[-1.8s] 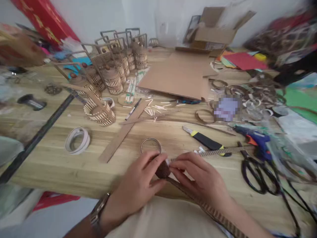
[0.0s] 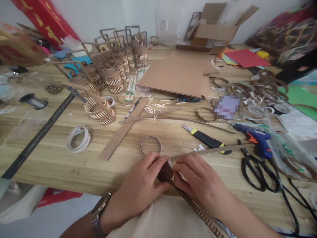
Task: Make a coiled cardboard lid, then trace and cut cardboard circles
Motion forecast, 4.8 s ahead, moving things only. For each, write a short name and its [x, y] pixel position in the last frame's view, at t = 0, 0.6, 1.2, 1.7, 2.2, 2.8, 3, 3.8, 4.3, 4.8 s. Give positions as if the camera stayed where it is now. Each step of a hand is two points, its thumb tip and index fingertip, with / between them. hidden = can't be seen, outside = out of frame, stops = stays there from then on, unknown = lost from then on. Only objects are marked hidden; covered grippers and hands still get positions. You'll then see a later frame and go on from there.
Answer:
coiled corrugated cardboard disc: [165, 172] [167, 174] [164, 168] [163, 166] [170, 176] [167, 166] [171, 161] [167, 170] [169, 178] [167, 164]
left hand: [162, 180]/[171, 159] [160, 179]/[175, 159] [160, 178]/[168, 155] [160, 175]/[166, 152] [166, 185]/[176, 167] [167, 176]/[179, 168] [168, 171]/[174, 153] [170, 182]/[173, 156] [170, 193]/[183, 163] [175, 177]/[174, 143]
right hand: [177, 168]/[173, 176] [190, 146]/[188, 150] [195, 144]/[188, 145] [188, 183]/[188, 183] [183, 172]/[184, 173] [174, 169]/[181, 178] [177, 161]/[183, 171] [177, 170]/[181, 184] [179, 177]/[187, 189] [171, 165]/[175, 179]

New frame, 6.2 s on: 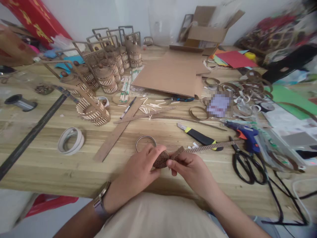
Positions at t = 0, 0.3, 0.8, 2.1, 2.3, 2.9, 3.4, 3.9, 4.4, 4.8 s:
coiled corrugated cardboard disc: [161, 159] [161, 158] [158, 155] [157, 172] [157, 171] [133, 158] [140, 176] [150, 175] [149, 165] [154, 169]
thin roll of double-sided tape: [146, 145] [146, 145] [146, 145] [146, 145] [146, 145] [146, 146] [145, 149] [154, 145] [146, 138] [148, 139]
left hand: [153, 165]/[165, 150] [152, 164]/[169, 152] [151, 157]/[166, 145] [166, 186]/[169, 159] [164, 185]/[165, 154] [137, 165]/[138, 146] [141, 196]/[152, 164] [152, 195]/[159, 161] [152, 176]/[154, 151] [156, 180]/[158, 153]
right hand: [165, 160]/[173, 170] [164, 161]/[169, 169] [162, 158]/[165, 166] [155, 179]/[162, 171] [154, 175]/[162, 175] [155, 155]/[150, 153] [157, 148]/[152, 148] [169, 143]/[166, 135] [179, 140]/[176, 138] [168, 145]/[163, 145]

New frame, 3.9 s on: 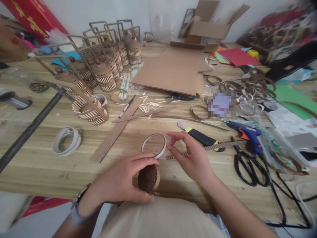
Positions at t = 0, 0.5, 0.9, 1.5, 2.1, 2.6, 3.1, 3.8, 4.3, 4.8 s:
coiled corrugated cardboard disc: [149, 178] [148, 167] [153, 170] [147, 160] [154, 163] [154, 165] [155, 167] [157, 168] [158, 170] [155, 163]
thin roll of double-sided tape: [154, 146] [145, 139] [148, 140] [138, 138] stops
small piece of white tape: hidden hidden [167, 143] [182, 140] [165, 167] [164, 168] [165, 166] [165, 165] [167, 170] [162, 160]
left hand: [151, 199]/[159, 163] [152, 179]/[153, 152] [155, 182]/[158, 154] [150, 170]/[150, 149] [162, 178]/[158, 150] [164, 181]/[159, 151] [167, 184]/[163, 153] [166, 183]/[162, 153] [165, 183]/[162, 154] [154, 167]/[157, 146]
right hand: [170, 144]/[167, 136] [180, 141]/[177, 139] [169, 146]/[163, 146] [185, 138]/[186, 140] [167, 164]/[168, 164] [164, 167]/[166, 165] [163, 171]/[166, 166] [164, 170]/[164, 172] [166, 174]/[167, 167] [170, 169]/[165, 171]

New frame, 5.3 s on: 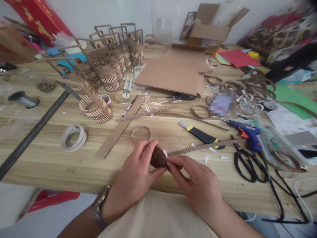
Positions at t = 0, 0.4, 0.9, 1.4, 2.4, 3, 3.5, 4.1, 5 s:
coiled corrugated cardboard disc: [158, 157] [158, 159] [158, 159] [158, 159] [160, 161] [160, 163] [157, 163] [157, 161] [158, 165]
small piece of white tape: [165, 153] [165, 155] [165, 155] [165, 155] [167, 157] [179, 142] [170, 149] [166, 145] [166, 145]
left hand: [157, 161]/[160, 142] [157, 163]/[160, 144] [158, 164]/[160, 145] [156, 163]/[159, 145] [156, 163]/[160, 146] [158, 168]/[161, 148] [162, 172]/[160, 149] [160, 170]/[162, 147] [167, 178]/[166, 149]
right hand: [172, 161]/[167, 163] [173, 162]/[166, 165] [172, 163]/[166, 166] [174, 163]/[165, 165] [174, 163]/[170, 170] [186, 147]/[185, 151] [185, 139]/[177, 139] [169, 168]/[170, 171] [169, 173]/[173, 161]

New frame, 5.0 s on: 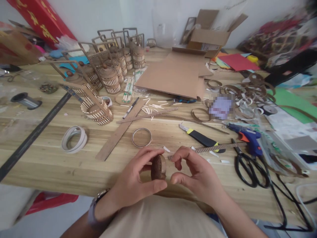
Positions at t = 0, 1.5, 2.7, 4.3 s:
coiled corrugated cardboard disc: [158, 169] [139, 151] [159, 169] [154, 173]
narrow smooth cardboard strip: [148, 116] [165, 125] [202, 160] [195, 164]
left hand: [167, 182]/[166, 153] [142, 159]/[143, 139] [164, 169]/[171, 163] [160, 176]/[154, 168]
right hand: [169, 177]/[173, 164] [175, 126]/[171, 128] [177, 168]/[169, 162] [168, 176]/[160, 168]

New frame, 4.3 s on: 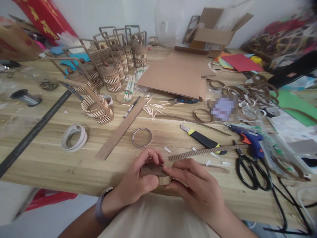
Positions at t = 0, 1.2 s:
narrow smooth cardboard strip: [199, 167] [186, 156]
left hand: [162, 178]/[156, 169] [160, 206]/[168, 160]
right hand: [170, 178]/[161, 169] [174, 180]/[165, 179]

